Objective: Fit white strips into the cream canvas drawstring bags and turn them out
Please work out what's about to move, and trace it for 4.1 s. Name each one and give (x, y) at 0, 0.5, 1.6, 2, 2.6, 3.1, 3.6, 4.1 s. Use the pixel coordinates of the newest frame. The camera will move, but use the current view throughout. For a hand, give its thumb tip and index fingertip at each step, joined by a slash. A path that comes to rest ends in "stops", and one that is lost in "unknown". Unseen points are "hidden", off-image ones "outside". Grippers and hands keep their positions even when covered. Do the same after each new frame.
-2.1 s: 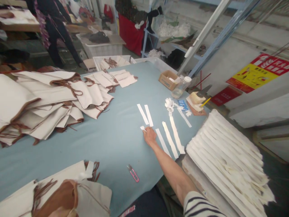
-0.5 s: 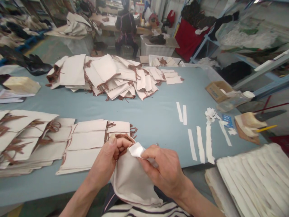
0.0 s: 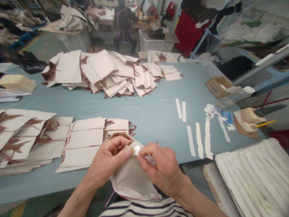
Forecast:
cream canvas bag with brown lining: (131, 176) (128, 165) (127, 162) (126, 161) (139, 173) (134, 179) (130, 180) (130, 178)
white strip: (138, 151) (137, 154) (135, 153) (138, 163) (142, 181) (140, 186) (137, 185) (136, 181)
left hand: (135, 148)/(133, 153) (134, 140)/(130, 146) (128, 137)/(123, 142) (131, 141)/(126, 146) (138, 156)/(135, 162) (139, 159)/(130, 163) stops
right hand: (139, 152)/(140, 159) (139, 154)/(137, 153) (141, 162)/(140, 167) (151, 165)/(153, 163) (131, 167)/(148, 153) (141, 155)/(142, 156) (140, 156)/(139, 156) (141, 150)/(141, 156)

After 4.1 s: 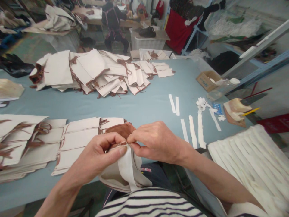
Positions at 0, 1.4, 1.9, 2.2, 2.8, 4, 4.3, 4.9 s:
cream canvas bag with brown lining: (121, 166) (118, 169) (119, 173) (121, 173) (132, 172) (137, 184) (126, 197) (144, 196)
white strip: (127, 168) (125, 170) (125, 174) (127, 176) (131, 178) (137, 208) (140, 202) (158, 199)
left hand: (129, 147)/(124, 153) (127, 146)/(123, 154) (118, 150)/(122, 152) (117, 150)/(124, 151) (120, 160)/(134, 158) (129, 180)/(123, 196) (129, 177)/(132, 182) (129, 151)/(118, 169)
right hand: (132, 140)/(132, 146) (130, 147)/(131, 148) (128, 152)/(131, 153) (127, 152)/(132, 154) (133, 157)/(135, 160) (135, 178)/(133, 181) (146, 168)/(137, 177) (150, 153)/(162, 157)

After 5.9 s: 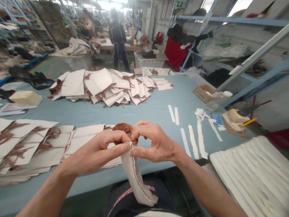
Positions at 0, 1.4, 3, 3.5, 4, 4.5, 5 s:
cream canvas bag with brown lining: (135, 169) (138, 187) hidden hidden hidden (134, 134) (113, 151)
white strip: (172, 113) (172, 113) (172, 113) (172, 113) (164, 106) (140, 117) (130, 135)
left hand: (131, 145)/(127, 157) (132, 154)/(123, 166) unknown
right hand: (128, 152)/(135, 147) (132, 154)/(135, 156) (156, 122)/(155, 121) (170, 106)/(172, 106) (165, 106)/(165, 106) (146, 111)/(144, 115) (124, 120)/(126, 133)

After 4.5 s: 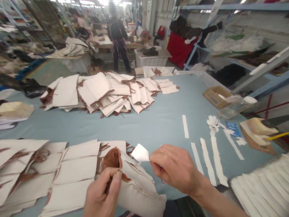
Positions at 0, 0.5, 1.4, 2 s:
cream canvas bag with brown lining: (135, 187) outside outside outside
white strip: (142, 154) (127, 216) outside (120, 212)
left hand: (119, 173)/(123, 182) (87, 214)/outside outside outside
right hand: (153, 156)/(150, 165) outside outside outside

